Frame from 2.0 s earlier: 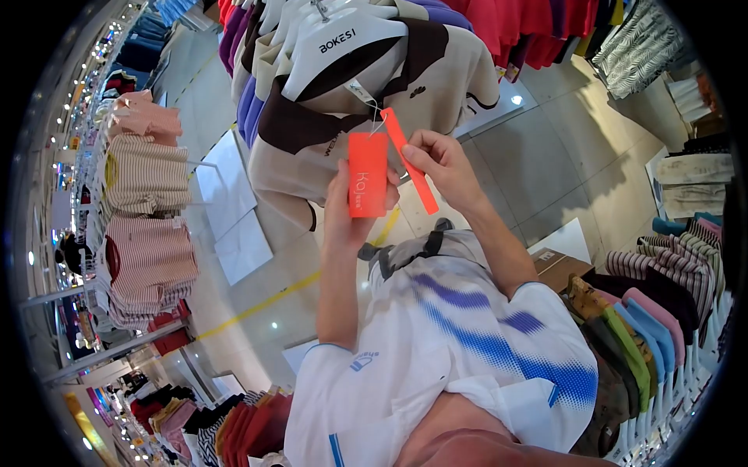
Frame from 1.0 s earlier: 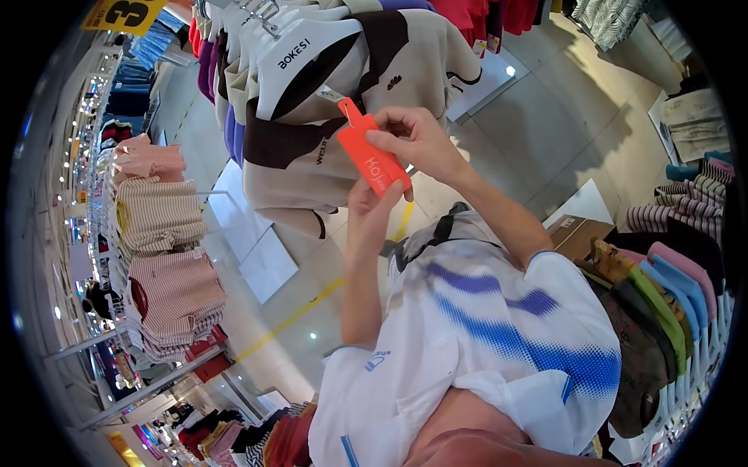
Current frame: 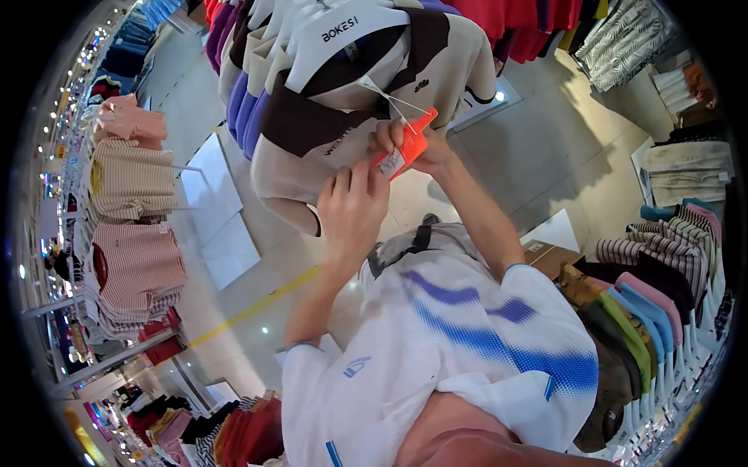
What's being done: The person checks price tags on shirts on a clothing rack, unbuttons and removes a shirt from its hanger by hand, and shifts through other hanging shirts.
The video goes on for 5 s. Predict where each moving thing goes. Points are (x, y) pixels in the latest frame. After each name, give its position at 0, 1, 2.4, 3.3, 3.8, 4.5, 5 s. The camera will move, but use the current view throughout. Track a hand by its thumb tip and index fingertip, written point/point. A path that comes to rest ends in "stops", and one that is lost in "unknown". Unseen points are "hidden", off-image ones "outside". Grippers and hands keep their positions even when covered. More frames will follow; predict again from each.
red price tags: (403, 149) (426, 95) hidden (368, 115) stops
beige polo shirt with brown collar: (360, 131) (349, 115) (372, 138) (384, 142) (385, 145) (382, 151) (376, 150)
left hand: (371, 184)/(369, 176) (391, 151)/(374, 122) (358, 156)/(361, 134) (365, 123)/(359, 118) (364, 122)/(363, 117) (366, 162)/(360, 148) (365, 139)/(364, 136)
right hand: (411, 148)/(398, 146) (426, 67)/(417, 68) (394, 98)/(382, 79) (393, 115)/(396, 112) (397, 111)/(396, 113) (394, 112)/(392, 109) (397, 121)/(390, 112)

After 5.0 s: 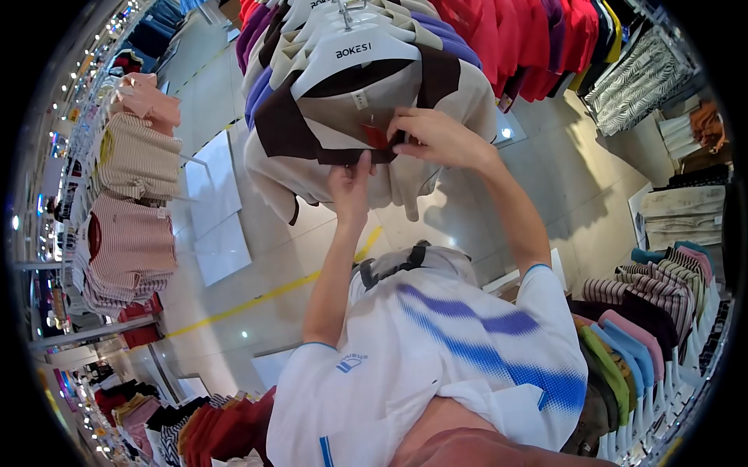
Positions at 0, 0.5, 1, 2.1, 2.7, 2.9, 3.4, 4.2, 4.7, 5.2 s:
beige polo shirt with brown collar: (376, 163) (369, 155) (368, 146) (375, 153) (372, 156) (371, 164) (372, 155) (363, 147) (360, 146) (365, 142)
left hand: (367, 153)/(367, 151) (377, 152)/(378, 145) (375, 156)/(374, 142) (381, 154)/(378, 145) (367, 152)/(366, 147) (365, 148)/(361, 142) (368, 142)/(360, 139) (358, 135)/(350, 131) stops
right hand: (399, 140)/(394, 131) (391, 147)/(385, 133) (386, 149)/(381, 129) (387, 150)/(386, 131) (378, 158)/(362, 151) (371, 148)/(359, 140) (373, 133)/(366, 127) (370, 127)/(369, 120) (370, 127)/(367, 120) (365, 126)/(363, 121)

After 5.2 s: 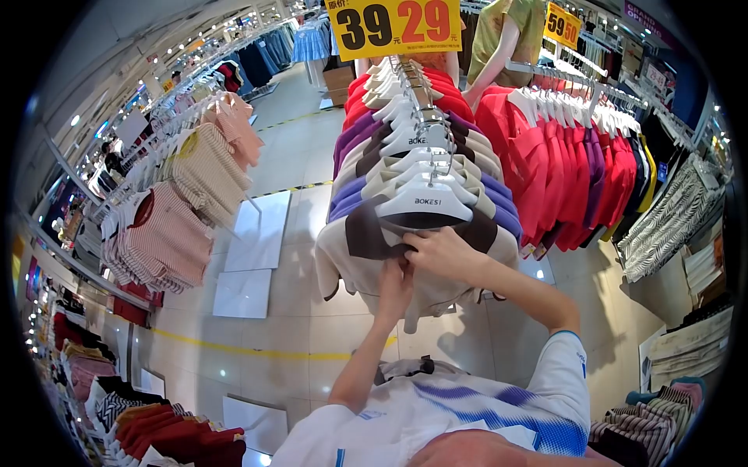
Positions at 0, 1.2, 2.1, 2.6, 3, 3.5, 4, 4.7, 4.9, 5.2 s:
beige polo shirt with brown collar: (416, 271) (397, 268) (424, 267) stops
left hand: (412, 263)/(406, 257) (416, 264)/(412, 263) (422, 270)/(417, 266) (419, 270)/(413, 262) (415, 266)/(412, 258) (417, 268)/(413, 256) (416, 261)/(411, 250) (412, 275)/(416, 266) (413, 274)/(418, 269) (413, 268)/(416, 263)
right hand: (420, 261)/(420, 256) (417, 262)/(412, 255) (439, 262)/(438, 255) (435, 260)/(432, 250) (434, 259)/(431, 252) (432, 266)/(430, 258) (433, 261)/(431, 252) (430, 267)/(425, 256) stops

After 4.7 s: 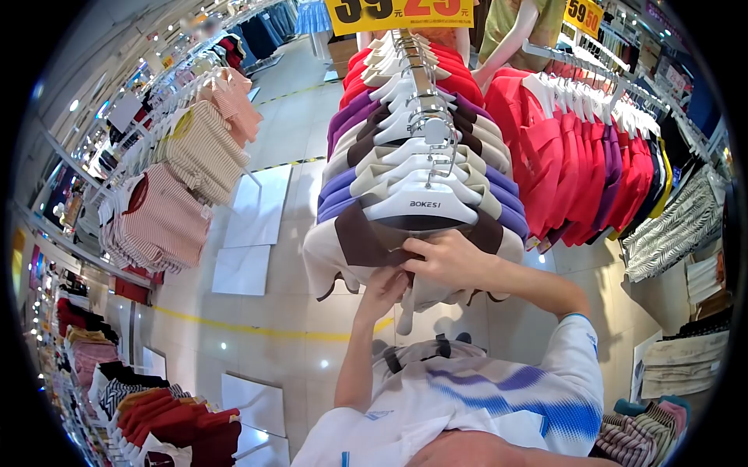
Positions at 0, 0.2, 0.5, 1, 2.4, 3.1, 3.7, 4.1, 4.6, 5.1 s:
left hand: (404, 277)/(408, 268) (405, 277)/(410, 272) (405, 272)/(408, 266) (411, 270)/(411, 266) (411, 262)/(407, 257) (412, 259)/(409, 251) (409, 262)/(409, 257) (404, 260)/(403, 253) (405, 261)/(402, 258) (409, 265)/(408, 260)
right hand: (422, 275)/(417, 263) (425, 273)/(417, 262) (426, 273)/(415, 264) (444, 269)/(435, 257) (440, 267)/(430, 255) (429, 273)/(420, 260) stops

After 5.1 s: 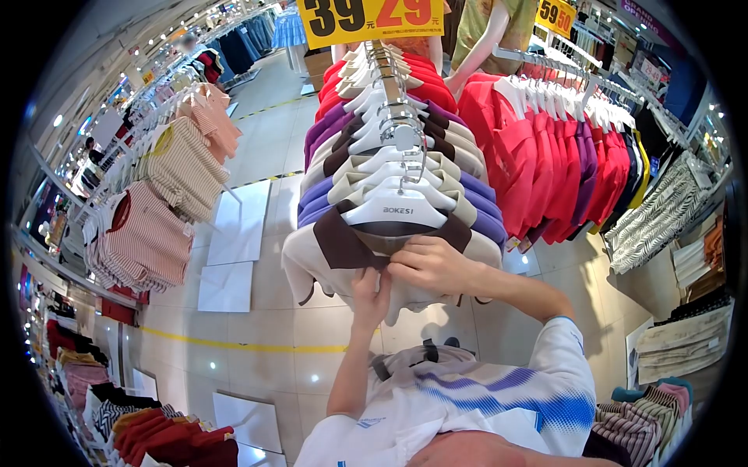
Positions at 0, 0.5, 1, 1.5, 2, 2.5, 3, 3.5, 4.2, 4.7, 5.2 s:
left hand: (388, 271)/(387, 266) (387, 271)/(388, 269) (387, 272)/(385, 266) (385, 275)/(377, 268) (383, 271)/(376, 264) (379, 268)/(374, 261) (383, 267)/(375, 259) stops
right hand: (409, 276)/(400, 266) (405, 274)/(399, 262) (407, 273)/(401, 265) (399, 267)/(382, 262) (394, 260)/(378, 256) (396, 257)/(388, 250) (392, 258)/(387, 250) (393, 254)/(388, 248) (393, 256)/(394, 250) stops

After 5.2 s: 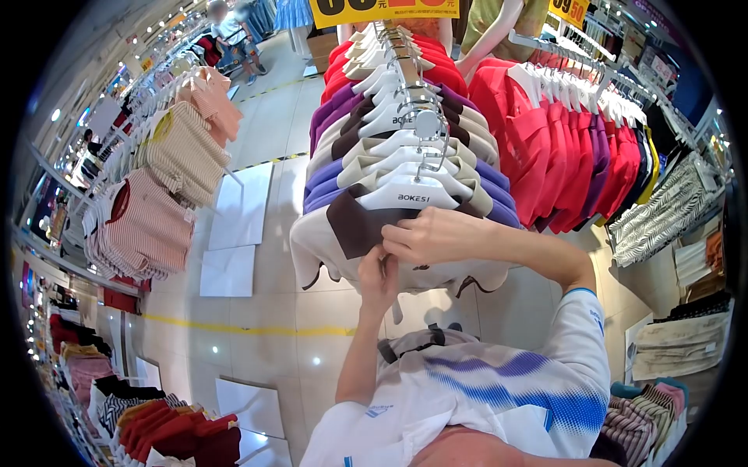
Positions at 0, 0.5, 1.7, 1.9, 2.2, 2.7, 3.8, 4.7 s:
beige polo shirt with brown collar: (397, 263) (400, 264) (404, 269) (406, 274) (406, 275) (406, 278) (407, 279) (415, 264)
right hand: (410, 247)/(409, 238) (411, 244)/(408, 236) (417, 245)/(410, 240) (419, 251)/(407, 246) (418, 251)/(406, 246) (414, 253)/(408, 244) (411, 264)/(407, 260) (459, 254)/(451, 244)

